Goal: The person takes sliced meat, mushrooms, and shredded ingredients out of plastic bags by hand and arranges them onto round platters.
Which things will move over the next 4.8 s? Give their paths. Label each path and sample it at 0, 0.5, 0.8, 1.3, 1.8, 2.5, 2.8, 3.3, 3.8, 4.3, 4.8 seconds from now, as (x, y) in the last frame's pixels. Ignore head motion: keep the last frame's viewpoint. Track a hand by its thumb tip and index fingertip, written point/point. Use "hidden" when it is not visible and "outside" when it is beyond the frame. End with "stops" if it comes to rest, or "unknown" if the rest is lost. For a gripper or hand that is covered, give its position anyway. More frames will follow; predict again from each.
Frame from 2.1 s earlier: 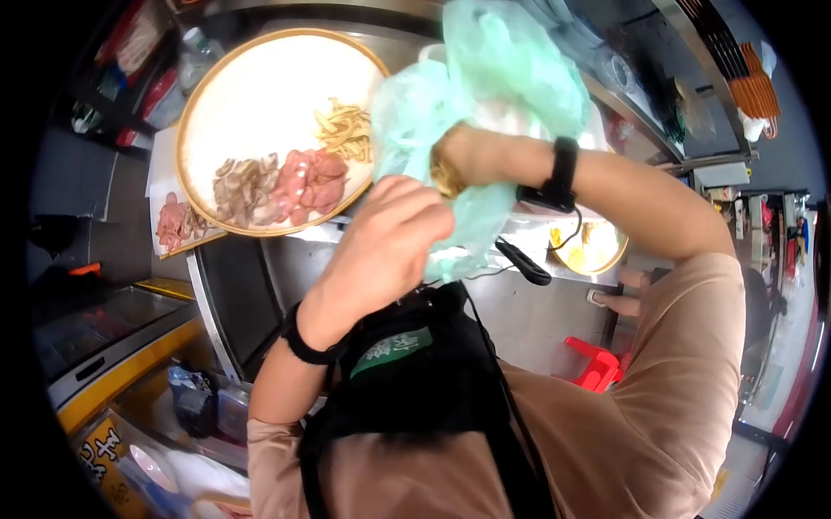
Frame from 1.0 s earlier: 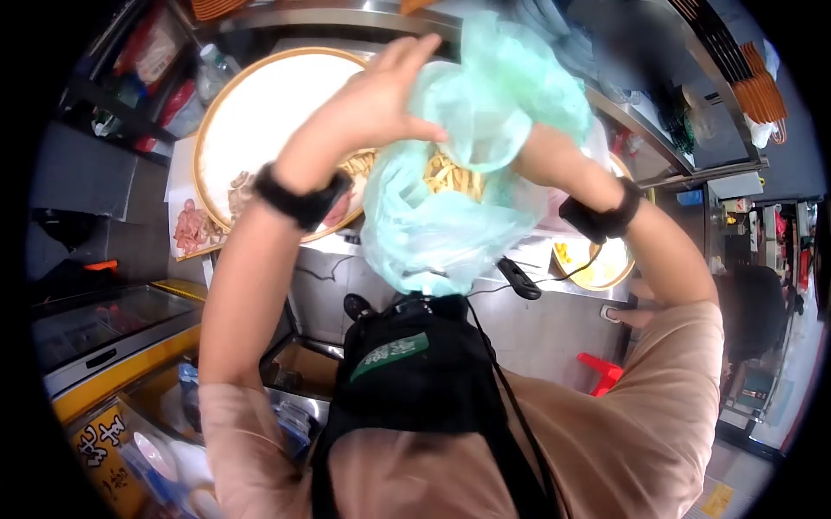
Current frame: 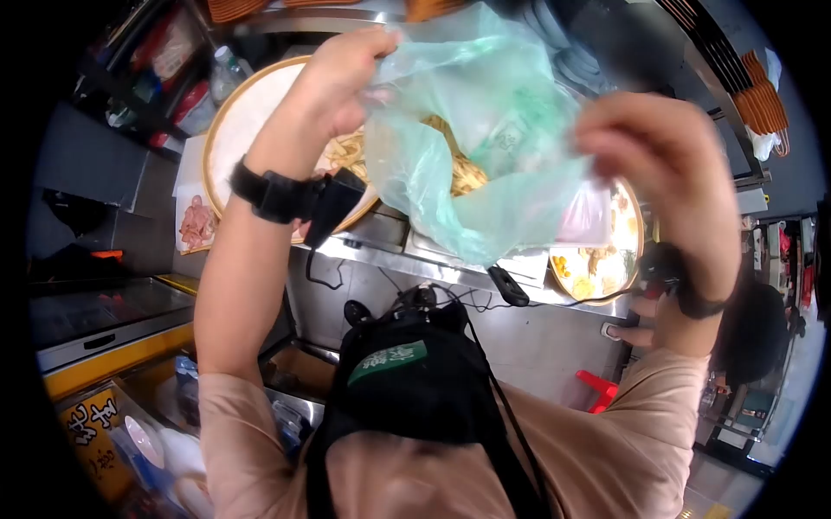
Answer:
green plastic bag of shredded strips: (470, 143) (445, 148) (463, 166) (477, 141) (467, 141) (480, 126) stops
handful of yellow shredded strips: hidden hidden hidden hidden hidden (461, 131) (490, 122) (535, 101) outside (124, 175) (169, 179)
left hand: (393, 39)/(408, 43) (384, 71)/(396, 63) (412, 93)/(412, 87) (381, 204)/(371, 186) (417, 188)/(396, 166) (425, 199)/(401, 158) (421, 202)/(399, 166) (403, 201)/(386, 161) (380, 223)/(371, 174) (205, 245)/(211, 243) (169, 248)/(168, 246)
right hand: (582, 142)/(577, 133) (434, 142)/(429, 133) (435, 114)/(429, 102) (463, 118)/(462, 115) (449, 117)/(447, 128) (458, 138)/(455, 104) (500, 119)/(506, 98) (540, 92)/(547, 78) outside (115, 168)/(115, 161) (157, 185)/(161, 169)

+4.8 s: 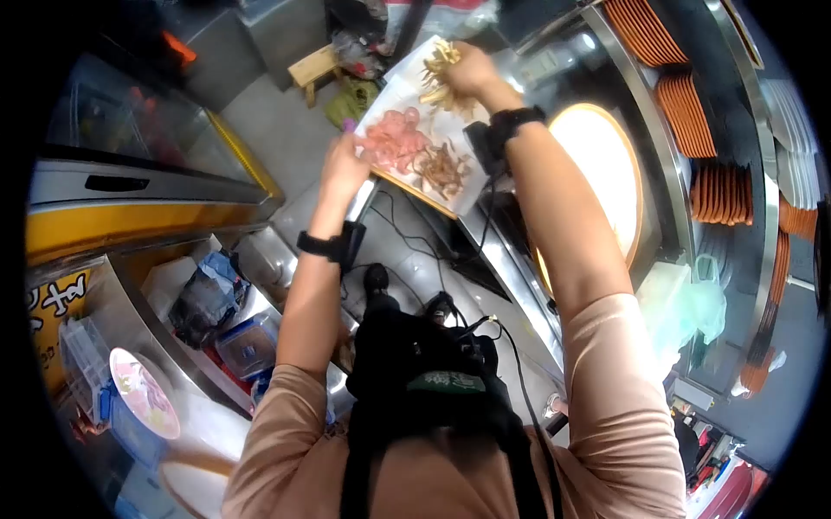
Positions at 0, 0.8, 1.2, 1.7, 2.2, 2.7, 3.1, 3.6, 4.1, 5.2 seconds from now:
green plastic bag of shredded strips: (682, 314) (682, 314) (682, 314) (682, 314) (682, 314) (682, 314) (682, 314) (682, 314) (671, 341) (649, 333)
handful of yellow shredded strips: (444, 78) (415, 98) (417, 99) (421, 102) (429, 111) (418, 100) stops
small bunch of yellow shredded strips: hidden hidden hidden (478, 52) (696, 185) (615, 252) stops
left hand: (369, 151)/(361, 143) (375, 123)/(366, 116) (377, 125)/(369, 118) (397, 100)/(390, 79) (446, 81)/(451, 62) (444, 118)/(450, 117) (477, 159)/(469, 154) (489, 173)/(486, 166) (530, 138)/(524, 127) (651, 391)/(659, 390)
right hand: (430, 69)/(442, 54) (425, 99)/(429, 76) (442, 83)/(436, 74) (493, 55)/(492, 38) (723, 204)/(727, 188) (641, 266)/(640, 246) (651, 279)/(645, 260) (718, 370)/(717, 366) (684, 344)/(684, 333) (647, 308)/(641, 295)

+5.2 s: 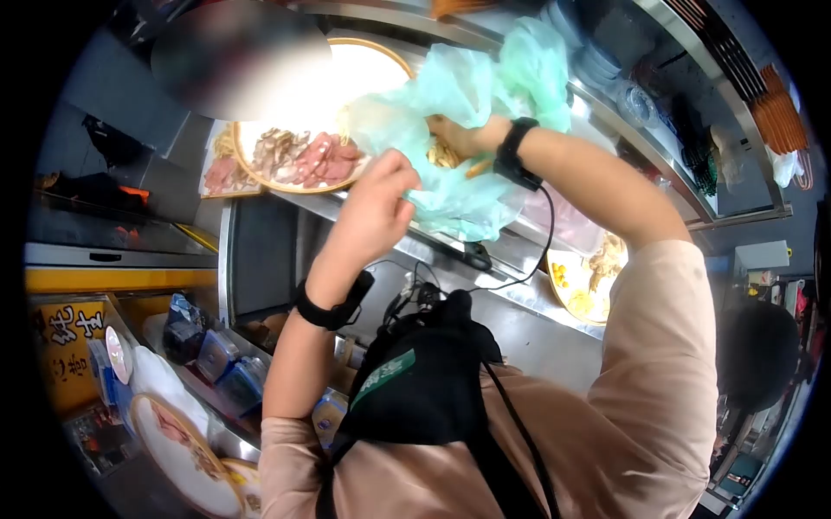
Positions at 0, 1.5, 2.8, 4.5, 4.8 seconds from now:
green plastic bag of shredded strips: (435, 149) (441, 141) (475, 140) stops
handful of yellow shredded strips: (444, 149) (449, 150) (153, 507) (145, 413) (145, 413)
left hand: (403, 201)/(413, 189) (411, 208)/(420, 195) (307, 387)/(302, 374) unknown
right hand: (426, 129)/(424, 126) (458, 159)/(431, 148) (149, 485)/(139, 489) unknown

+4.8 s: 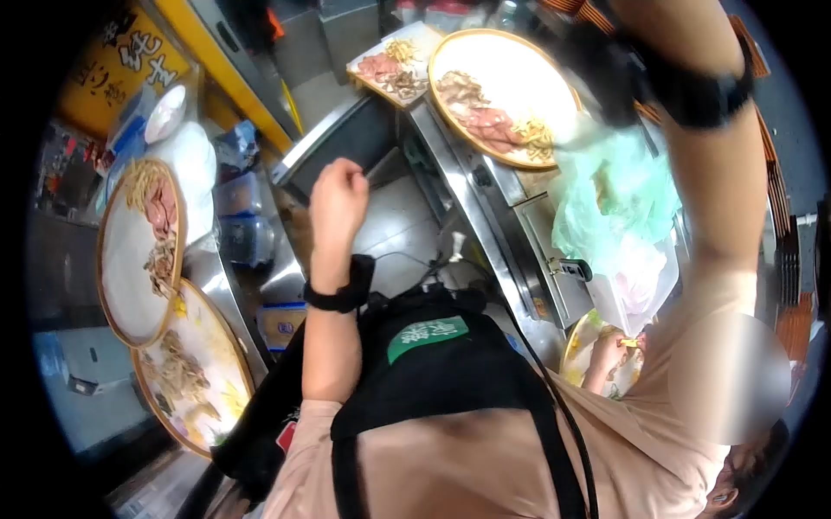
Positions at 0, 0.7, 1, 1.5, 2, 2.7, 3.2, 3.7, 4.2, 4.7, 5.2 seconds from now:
green plastic bag of shredded strips: (604, 201) (604, 201) (581, 201) (575, 199) (583, 199) (606, 189) (591, 218) (559, 219) (583, 210) stops
left hand: (357, 176)/(355, 173) (578, 208)/(607, 202) (585, 202)/(586, 202) (587, 204)/(595, 205) (595, 173)/(602, 175) (599, 164)/(615, 167) (620, 207)/(630, 196) (609, 191)/(614, 190) (589, 173)/(608, 174) (544, 152)/(560, 142) (611, 168)/(629, 165)
right hand: outside (663, 219)/(655, 212) (604, 207)/(594, 198) (605, 216)/(600, 204) (636, 218)/(638, 215) (670, 188)/(672, 188) (649, 314)/(652, 309) (673, 195)/(671, 189) (584, 89)/(574, 83) (676, 24)/(659, 22) (663, 302)/(677, 295)

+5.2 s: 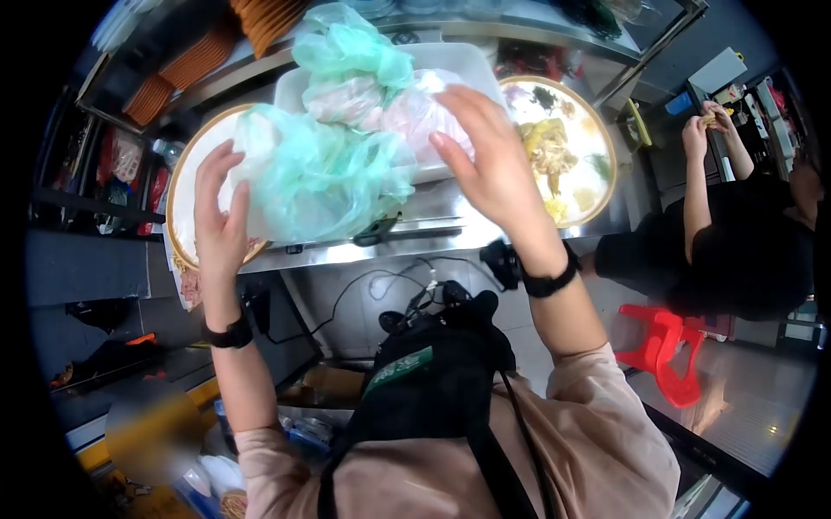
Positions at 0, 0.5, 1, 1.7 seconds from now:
left hand: (240, 186)/(240, 157) (227, 196)/(221, 174) (270, 172)/(274, 161) (290, 316)/(291, 318)
right hand: (429, 146)/(431, 114) (440, 155)/(456, 131) (480, 182)/(493, 177) (395, 294)/(391, 292)

